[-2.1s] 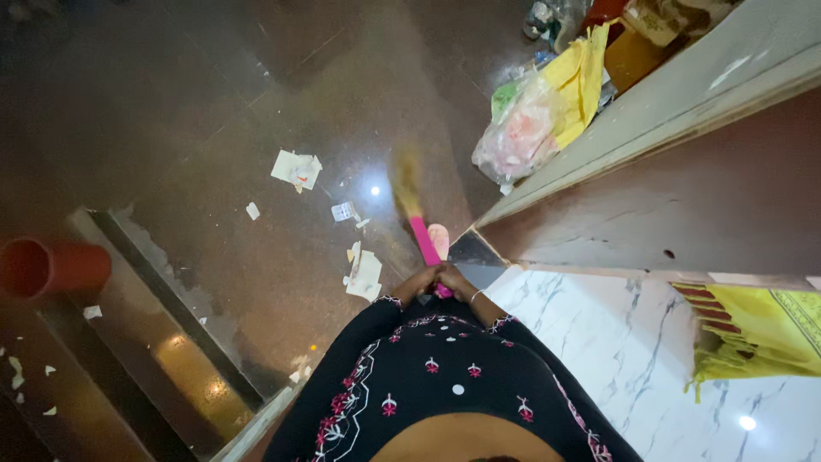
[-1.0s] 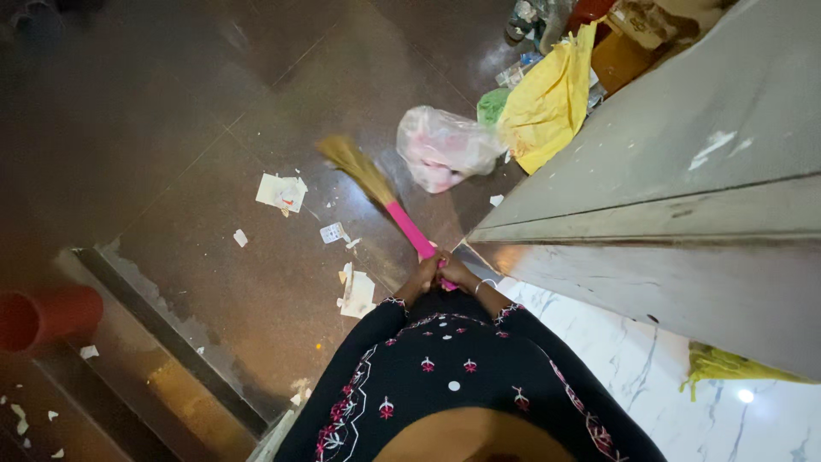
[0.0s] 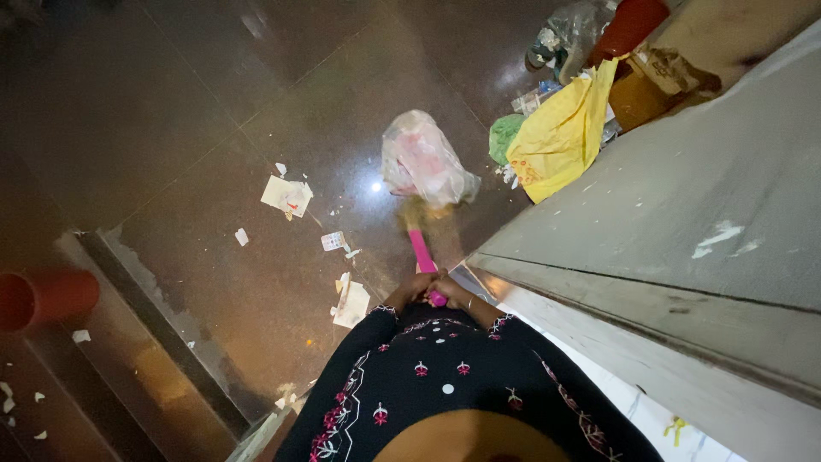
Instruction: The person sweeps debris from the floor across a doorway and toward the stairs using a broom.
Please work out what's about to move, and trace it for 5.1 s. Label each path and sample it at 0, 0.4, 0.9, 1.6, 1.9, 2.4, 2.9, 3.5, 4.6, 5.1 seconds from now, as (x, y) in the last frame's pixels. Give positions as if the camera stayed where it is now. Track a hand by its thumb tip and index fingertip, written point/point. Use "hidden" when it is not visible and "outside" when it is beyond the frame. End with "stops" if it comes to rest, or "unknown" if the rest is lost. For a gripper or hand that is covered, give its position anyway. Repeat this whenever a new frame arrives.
grass broom with pink handle: (416, 234) (399, 179) (486, 207) (409, 116) (478, 135) (425, 160) (444, 94) (409, 135) (429, 74) (388, 4)
white and pink plastic bag: (425, 159) (347, 64) (333, 43) (333, 43) (333, 43) (333, 43) (333, 43) (333, 43) (333, 43) outside
left hand: (444, 270)/(444, 286) (445, 244)/(447, 253) (461, 245)/(462, 250) (441, 195)/(442, 208) (453, 210)/(441, 218) (437, 216)/(438, 224) (436, 178)/(425, 188) (423, 177)/(418, 190) (450, 112)/(448, 124) (451, 65)/(452, 79)
right hand: (424, 286)/(428, 271) (431, 271)/(435, 238) (431, 242)/(433, 235) (409, 214)/(413, 196) (418, 211)/(419, 205) (405, 214)/(405, 215) (402, 185)/(413, 180) (387, 184)/(382, 186) (418, 124)/(410, 123) (438, 96)/(436, 77)

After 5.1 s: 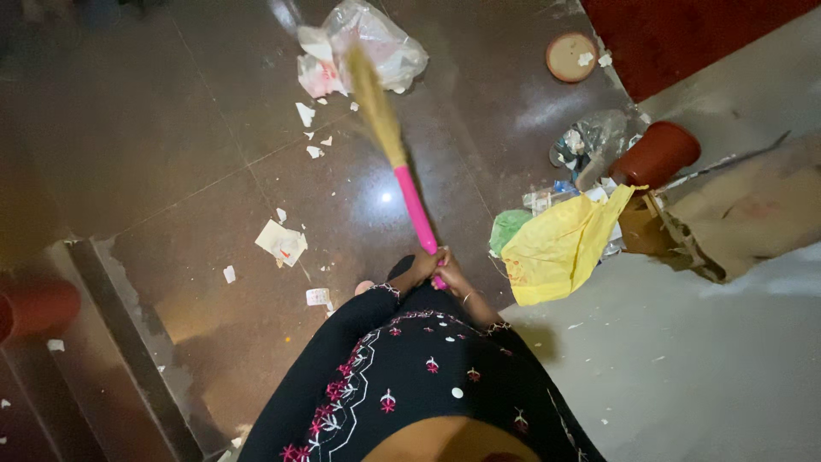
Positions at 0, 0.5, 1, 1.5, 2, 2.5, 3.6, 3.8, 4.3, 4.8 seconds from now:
grass broom with pink handle: (400, 168) (514, 220) (452, 174) (559, 163) (483, 124) (571, 74) (570, 16) (579, 65) (471, 54) outside
white and pink plastic bag: (363, 51) (344, 41) stops
left hand: (449, 244)/(448, 256) (485, 271)/(480, 274) (475, 236)/(475, 246) (522, 219)/(516, 226) (508, 186)/(500, 196) (550, 152)/(543, 156) (561, 105)/(558, 112) (558, 120)/(555, 130) (508, 100)/(502, 108) (553, 36)/(548, 44)
right hand: (429, 269)/(433, 245) (457, 267)/(455, 262) (457, 258)/(462, 237) (481, 219)/(481, 215) (489, 183)/(484, 184) (508, 164)/(508, 163) (523, 117)/(540, 107) (519, 127)/(518, 130) (473, 102)/(468, 115) (533, 47)/(535, 31)

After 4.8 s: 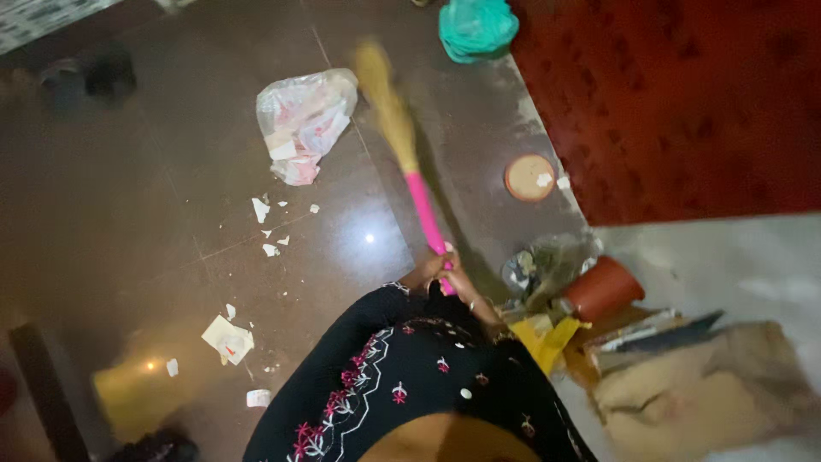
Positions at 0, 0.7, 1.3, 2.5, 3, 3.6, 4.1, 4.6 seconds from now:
grass broom with pink handle: (412, 175) (415, 197) (454, 143) (433, 66) (482, 79) (367, 77) outside (408, 19)
white and pink plastic bag: (304, 121) (304, 121) (304, 121) (304, 121) (304, 121) (293, 22) outside (215, 42)
small white paper scrap: hidden hidden hidden hidden hidden (336, 88) (334, 158) (334, 158)
left hand: (461, 252)/(458, 253) (471, 227)/(470, 235) (496, 212)/(497, 218) (499, 117)/(496, 129) (495, 115)/(505, 109) (438, 88)/(446, 97) (464, 16)/(468, 30) (465, 15)/(466, 29)
right hand: (434, 272)/(440, 250) (441, 246)/(438, 254) (470, 232)/(467, 230) (472, 140)/(470, 133) (470, 136)/(463, 138) (439, 111)/(429, 103) (452, 54)/(445, 37) (452, 47)/(449, 56)

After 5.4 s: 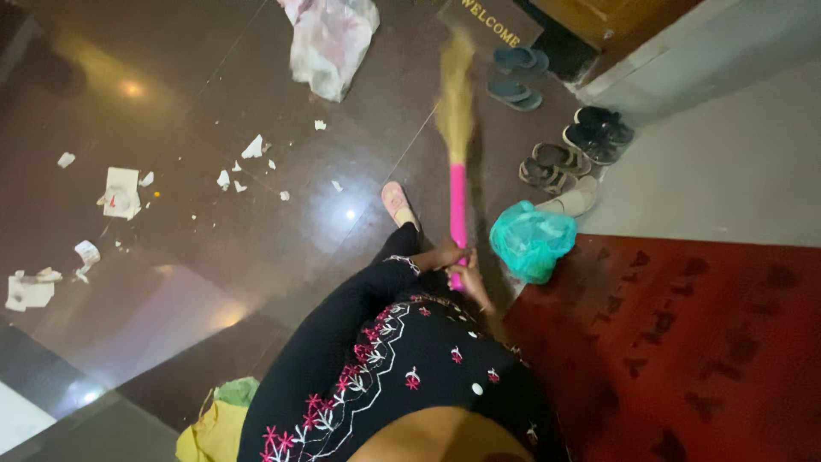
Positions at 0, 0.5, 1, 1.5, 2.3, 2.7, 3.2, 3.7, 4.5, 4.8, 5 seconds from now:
grass broom with pink handle: (458, 166) (436, 169) (357, 90) (436, 50) (354, 24) outside (430, 5) outside outside outside outside
white and pink plastic bag: (331, 40) (331, 40) outside outside outside outside outside outside outside outside outside
left hand: (479, 252)/(475, 259) (454, 219)/(450, 227) (419, 127)/(418, 143) (468, 120)/(466, 136) (430, 45)/(435, 63) (479, 5)/(479, 22) (481, 20)/(485, 38) outside/(459, 26) outside outside outside
right hand: (447, 265)/(470, 240) (426, 231)/(425, 215) (420, 160)/(413, 131) (438, 142)/(442, 133) (432, 71)/(420, 51) (462, 34)/(463, 24) (463, 50)/(457, 56) (466, 20)/(452, 3) outside outside outside

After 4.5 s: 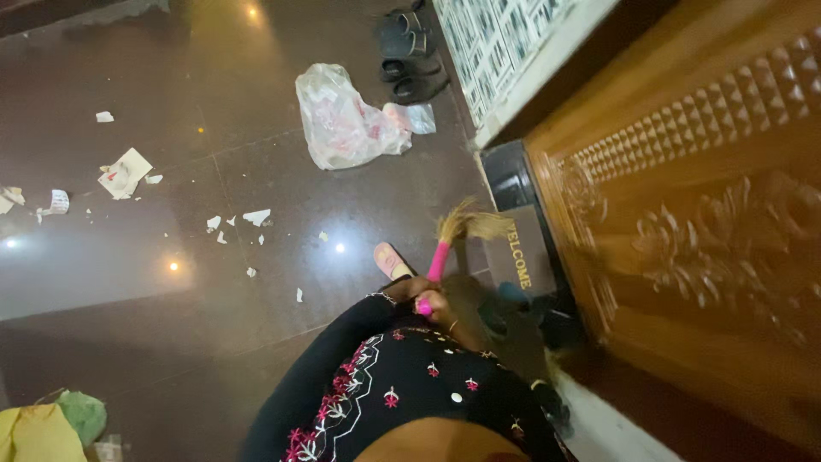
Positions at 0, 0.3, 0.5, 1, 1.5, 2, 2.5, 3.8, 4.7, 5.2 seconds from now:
grass broom with pink handle: (444, 244) (398, 197) (367, 169) (383, 139) (360, 161) (352, 103) (372, 123) (431, 233) (374, 231) (402, 217)
white and pink plastic bag: (349, 122) (349, 122) (318, 87) (236, 27) (260, 52) stops
left hand: (446, 290)/(447, 297) (424, 242)/(428, 250) (413, 222)/(418, 232) (414, 193)/(416, 207) (404, 192)/(408, 202) (410, 125)/(415, 136) (418, 132)/(423, 134) (452, 168)/(475, 170) (417, 182)/(427, 175) (428, 166)/(452, 164)
right hand: (409, 295)/(416, 278) (399, 258)/(406, 240) (387, 247)/(392, 221) (391, 221)/(399, 197) (377, 207)/(377, 207) (400, 142)/(398, 140) (412, 148)/(403, 150) (463, 198)/(470, 200) (438, 201)/(430, 201) (449, 190)/(450, 193)

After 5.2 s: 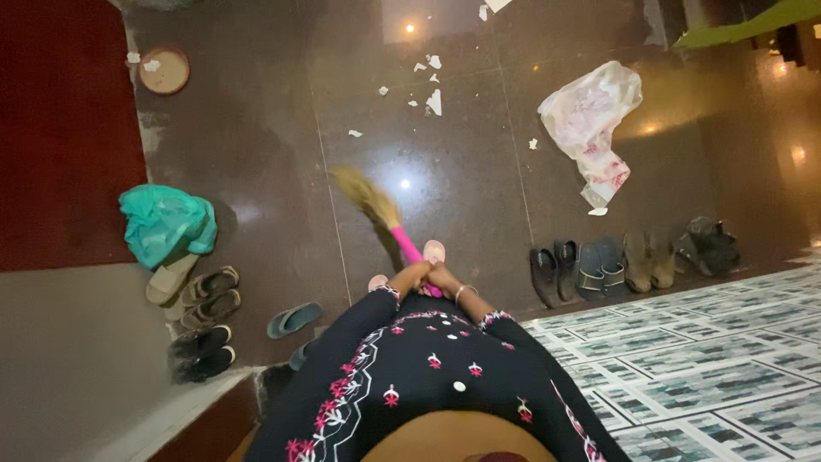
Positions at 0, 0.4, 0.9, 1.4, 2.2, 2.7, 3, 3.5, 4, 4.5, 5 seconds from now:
grass broom with pink handle: (396, 228) (462, 211) (377, 168) (387, 199) (439, 140) (393, 188) (411, 158) (456, 123) (355, 147) (409, 135) (476, 125)
larger torn white paper scrap: (435, 103) (435, 103) (435, 103) (435, 103) (532, 76) (528, 82) stops
small white paper scrap: (355, 133) (355, 133) (355, 133) (355, 133) (355, 133) (355, 133) (373, 88) (436, 80) (433, 72) (433, 72) hidden
left hand: (446, 262)/(445, 287) (469, 254)/(467, 266) (424, 210)/(418, 214) (441, 204)/(444, 224) (454, 199)/(459, 212) (439, 199)/(446, 225) (453, 199)/(452, 222) (461, 187)/(459, 198) (413, 167)/(423, 179) (446, 182)/(442, 200) (455, 177)/(449, 185)
right hand: (415, 277)/(412, 279) (449, 257)/(443, 257) (403, 229)/(408, 224) (408, 229)/(412, 229) (438, 209)/(443, 207) (419, 211)/(415, 215) (428, 189)/(425, 198) (436, 188)/(453, 179) (393, 172)/(395, 173) (423, 167)/(428, 169) (431, 167)/(450, 156)

